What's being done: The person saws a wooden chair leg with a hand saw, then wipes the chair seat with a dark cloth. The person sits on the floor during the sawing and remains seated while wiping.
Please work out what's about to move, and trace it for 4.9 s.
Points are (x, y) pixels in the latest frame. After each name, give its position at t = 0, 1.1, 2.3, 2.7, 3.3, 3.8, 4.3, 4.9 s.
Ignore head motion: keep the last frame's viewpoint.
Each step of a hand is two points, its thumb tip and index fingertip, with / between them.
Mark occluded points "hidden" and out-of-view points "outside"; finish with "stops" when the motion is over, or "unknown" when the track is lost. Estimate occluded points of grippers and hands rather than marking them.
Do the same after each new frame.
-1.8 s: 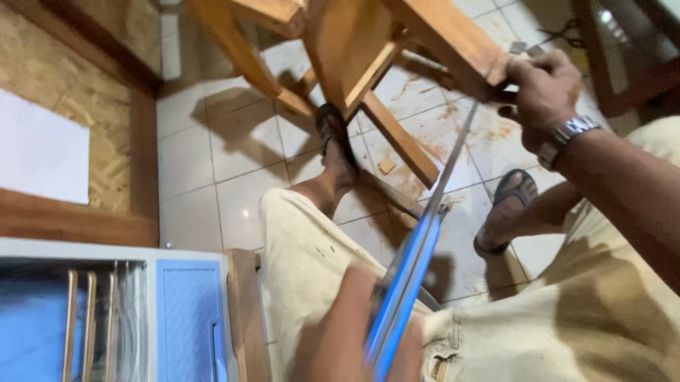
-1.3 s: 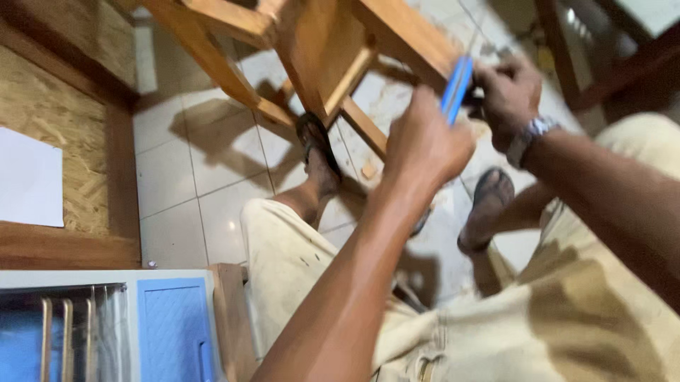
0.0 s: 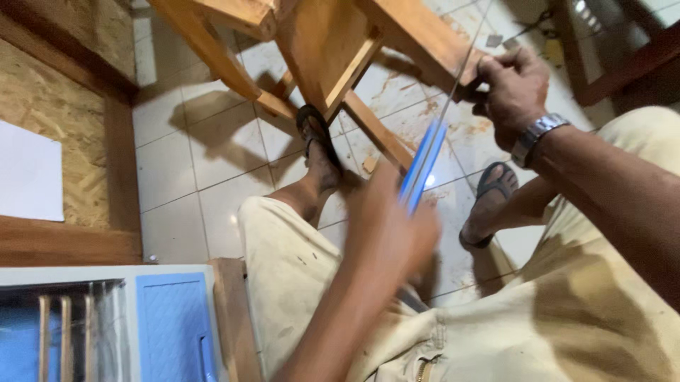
hand saw with blue handle: (436, 134) (427, 159) (461, 72) (390, 259) (433, 130) (468, 68) (396, 240) (399, 245)
left hand: (422, 197)/(403, 173) (412, 238)/(391, 221) (450, 135)/(431, 121) (368, 322)/(354, 313) (416, 209)/(397, 190) (451, 133)/(435, 122) (368, 316)/(354, 290) (385, 309)/(372, 288)
right hand: (482, 62)/(488, 61) (484, 53)/(488, 59) (487, 53)/(494, 61) (493, 53)/(501, 59) (479, 59)/(489, 66) (488, 52)/(499, 61) (487, 59)/(495, 61) (492, 58)/(502, 58)

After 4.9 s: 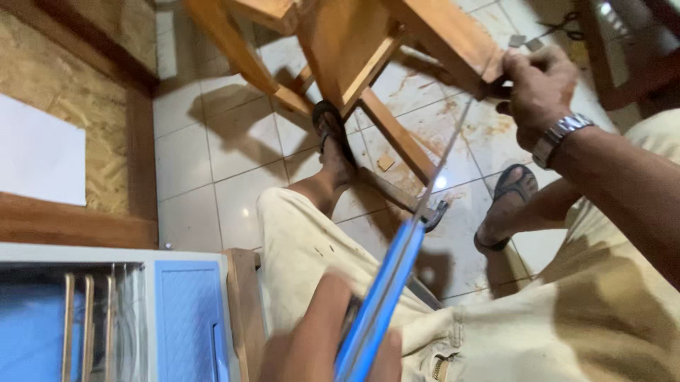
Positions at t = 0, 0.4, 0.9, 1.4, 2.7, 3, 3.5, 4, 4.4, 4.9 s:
hand saw with blue handle: (410, 233) (484, 49) (422, 222) (456, 132) (498, 45) (434, 187) (490, 50) (441, 189) (476, 99) (486, 84)
left hand: (393, 294)/(381, 274) (472, 113)/(447, 98) (406, 290)/(384, 280) (452, 204)/(418, 187) (488, 109)/(461, 95) (422, 258)/(400, 249) (478, 122)/(450, 104) (416, 271)/(398, 257) (458, 171)/(432, 152) (464, 159)/(444, 144)
right hand: (510, 57)/(520, 58) (496, 56)/(507, 62) (514, 53)/(522, 58) (507, 53)/(515, 60) (509, 53)/(518, 60) (508, 62)/(516, 65) (502, 53)/(513, 64) (521, 56)/(530, 62) (508, 63)/(517, 70) (512, 57)/(522, 64)

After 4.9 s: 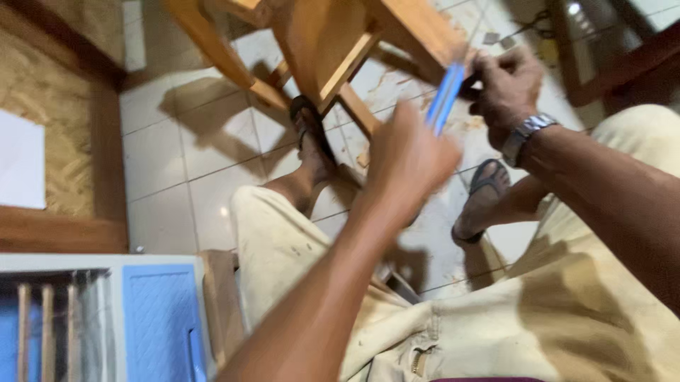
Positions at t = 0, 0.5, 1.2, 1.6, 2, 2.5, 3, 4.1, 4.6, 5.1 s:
hand saw with blue handle: (453, 77) (383, 240) (385, 252) (448, 43) (382, 250) (434, 109) (453, 70) (388, 180) (428, 80) (415, 110)
left hand: (434, 151)/(416, 138) (370, 286)/(356, 269) (372, 301)/(354, 290) (448, 112)/(430, 112) (364, 305)/(345, 303) (412, 179)/(398, 163) (441, 128)/(423, 120) (372, 254)/(357, 231) (429, 145)/(412, 136) (402, 188)/(386, 170)
right hand: (481, 51)/(490, 58) (481, 58)/(488, 60) (489, 61)/(497, 63) (463, 59)/(474, 63) (492, 49)/(501, 50) (480, 57)/(485, 61) (476, 54)/(482, 61) (485, 48)/(491, 54) (483, 41)/(489, 49) (485, 43)/(489, 47)

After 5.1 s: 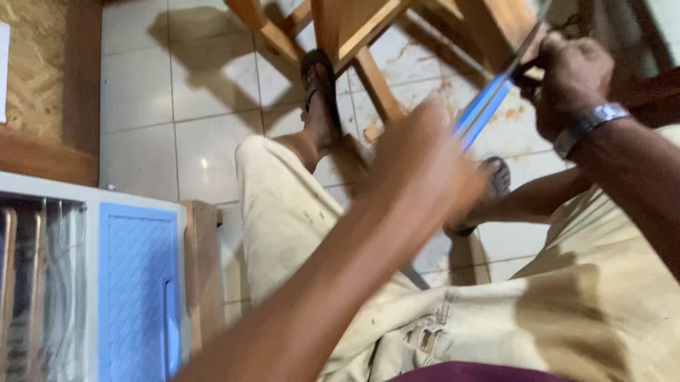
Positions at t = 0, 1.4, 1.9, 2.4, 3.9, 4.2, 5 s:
hand saw with blue handle: (496, 88) (494, 106) (442, 188) (531, 67) (532, 76) (448, 215) (454, 193)
left hand: (461, 174)/(438, 152) (453, 181)/(433, 166) (396, 268)/(381, 252) (493, 134)/(477, 127) (495, 146)/(471, 133) (408, 301)/(381, 287) (423, 273)/(398, 249)
right hand: (547, 38)/(549, 44) (550, 43)/(559, 48) (547, 49)/(552, 51) (546, 47)/(551, 50) (534, 47)/(543, 48) (545, 46)/(554, 47) (545, 50)/(554, 54)

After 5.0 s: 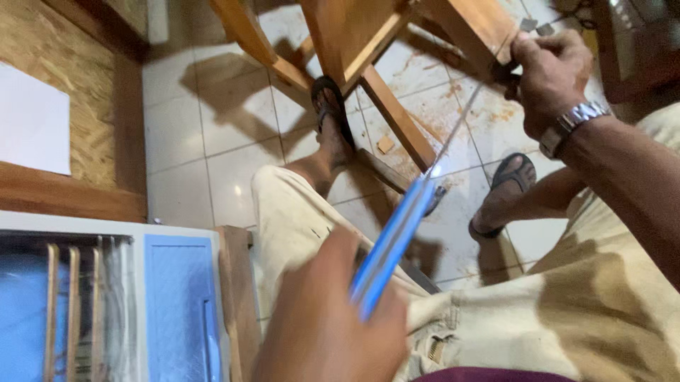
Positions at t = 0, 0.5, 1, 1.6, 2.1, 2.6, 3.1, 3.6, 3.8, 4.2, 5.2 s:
hand saw with blue handle: (420, 193) (457, 127) (501, 35) (477, 94) (433, 168) (511, 41) (469, 111) (444, 182) (456, 132) (473, 86) (415, 209)
left hand: (394, 267)/(376, 248) (434, 205)/(412, 188) (485, 106)/(471, 114) (453, 168)/(442, 153) (403, 250)/(389, 238) (492, 107)/(470, 105) (443, 191)/(423, 181) (433, 221)/(412, 238) (447, 166)/(427, 193) (465, 119)/(442, 156) (404, 248)/(390, 262)
right hand: (526, 41)/(537, 43) (523, 39)/(534, 41) (508, 47)/(516, 49) (521, 39)/(531, 44) (521, 34)/(528, 44) (517, 41)/(522, 51) (524, 39)/(533, 47) (531, 41)/(539, 48) (527, 37)/(535, 46) (510, 48)/(515, 58) (526, 40)/(536, 43)

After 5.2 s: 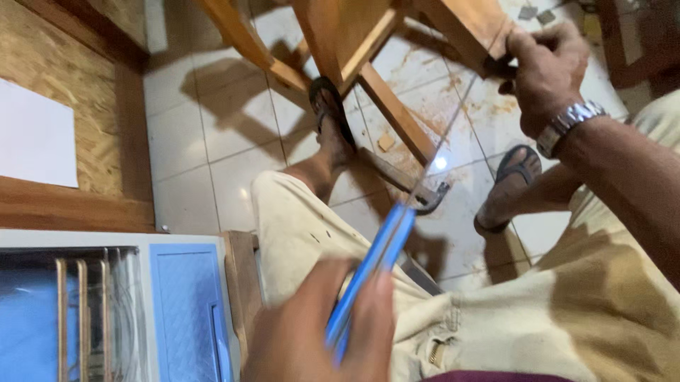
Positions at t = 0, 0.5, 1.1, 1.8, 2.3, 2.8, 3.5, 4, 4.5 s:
hand saw with blue handle: (399, 219) (467, 82) (490, 39) (480, 48) (398, 237) (479, 76) (504, 27) (456, 120) (419, 203)
left hand: (387, 259)/(377, 273) (465, 113)/(442, 153) (494, 50)/(476, 115) (477, 74)/(462, 130) (396, 270)/(382, 278) (482, 86)/(449, 120) (513, 29)/(486, 69) (452, 157)/(428, 191) (404, 255)/(389, 273)
right hand: (514, 37)/(525, 39) (509, 37)/(518, 45) (504, 36)/(515, 43) (505, 38)/(513, 45) (528, 29)/(541, 31) (508, 40)/(518, 48) (514, 40)/(522, 43) (518, 40)/(529, 40) (516, 42)/(530, 42)

